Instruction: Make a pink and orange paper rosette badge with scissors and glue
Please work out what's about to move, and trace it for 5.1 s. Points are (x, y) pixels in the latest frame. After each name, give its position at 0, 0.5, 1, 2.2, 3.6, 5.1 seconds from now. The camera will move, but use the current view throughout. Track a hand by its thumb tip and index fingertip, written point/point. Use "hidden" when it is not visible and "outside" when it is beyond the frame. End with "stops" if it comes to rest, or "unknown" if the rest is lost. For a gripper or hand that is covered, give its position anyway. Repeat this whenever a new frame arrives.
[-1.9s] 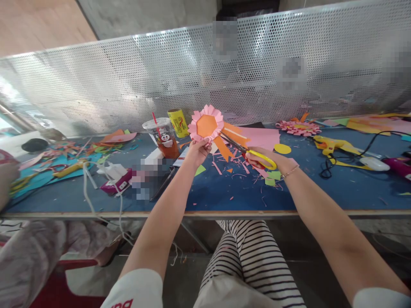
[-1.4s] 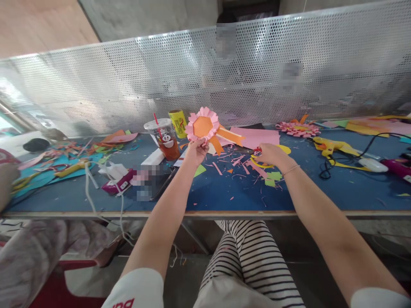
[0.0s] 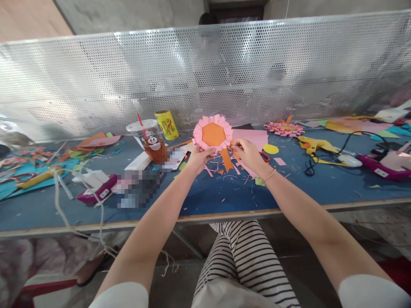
pink and orange paper rosette: (213, 134) (215, 133) (240, 156) (234, 164) (227, 169) (225, 163)
yellow and red handled scissors: (262, 157) (262, 157) (262, 157) (262, 157) (262, 157) (251, 143)
left hand: (217, 149)/(212, 150) (221, 150)/(217, 149) (218, 157)/(221, 146) (222, 150)/(221, 155) (216, 148)/(214, 150) (214, 149)/(211, 147)
right hand: (234, 147)/(235, 149) (233, 148)/(234, 146) (249, 138)/(245, 137) (228, 150)/(229, 151) (242, 145)/(240, 147) (245, 147)/(249, 149)

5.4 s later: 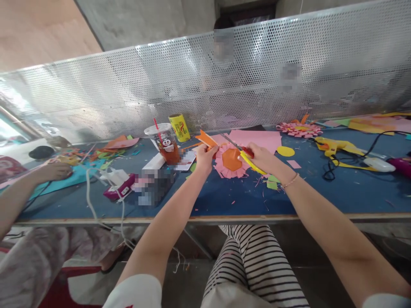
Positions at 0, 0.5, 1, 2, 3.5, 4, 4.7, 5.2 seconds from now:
yellow and red handled scissors: (244, 154) (239, 156) (236, 156) (237, 156) (252, 150) (236, 157) stops
right hand: (241, 157)/(246, 154) (238, 159)/(242, 155) (238, 162)/(244, 153) (237, 163)/(245, 154) (248, 151)/(254, 150) (237, 162)/(244, 154) (237, 162)/(242, 153) (240, 160)/(246, 153)

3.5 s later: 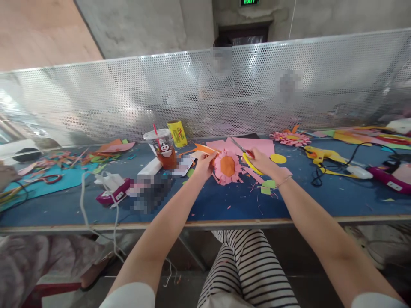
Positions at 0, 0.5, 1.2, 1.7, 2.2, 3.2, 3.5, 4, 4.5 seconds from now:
pink and orange paper rosette: (227, 166) (226, 167) (226, 167) (227, 167) (227, 168) (226, 166) (228, 159) (241, 156) (252, 154)
yellow and red handled scissors: (247, 157) (234, 162) (234, 162) (235, 162) (235, 162) (264, 170) stops
right hand: (244, 158)/(249, 157) (234, 168)/(240, 160) (234, 168)/(238, 160) (237, 166)/(242, 160) (236, 168)/(241, 162) (249, 160)/(254, 155) (237, 161)/(235, 158) (250, 152)/(250, 144) (258, 146)/(256, 144)

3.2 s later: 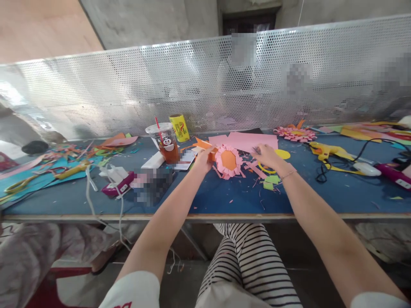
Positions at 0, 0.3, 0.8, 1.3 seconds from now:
pink and orange paper rosette: (228, 160) (231, 153) (244, 150) (255, 149)
left hand: (216, 146)/(214, 146) (214, 142)/(214, 142) (216, 146)/(218, 145) (214, 143)/(221, 152)
right hand: (252, 154)/(257, 150) (239, 156)/(238, 153) (253, 147)/(253, 139) (262, 140)/(259, 138)

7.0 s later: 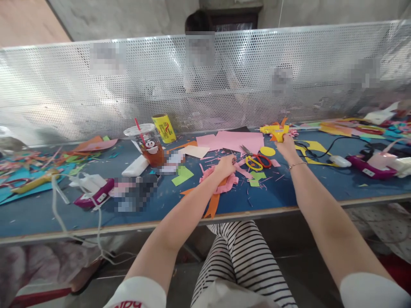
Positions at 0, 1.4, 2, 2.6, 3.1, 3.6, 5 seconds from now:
yellow hot glue gun: (276, 131) (254, 147) (253, 147) (253, 148) (254, 146) (266, 144) (269, 152)
small pink paper strip: (243, 171) (230, 158) (230, 159) (230, 160) (230, 160) (223, 148) (243, 147)
left hand: (234, 167)/(237, 160) (223, 157)/(224, 156) (223, 157)/(224, 156) (223, 157)/(224, 157) (223, 158)/(224, 157) (222, 147)/(219, 147) (239, 155)/(239, 149)
right hand: (276, 143)/(277, 138) (256, 153)/(259, 147) (255, 153)/(257, 146) (256, 154)/(259, 149) (256, 153)/(259, 143) (265, 149)/(274, 142) (239, 148)/(234, 149)

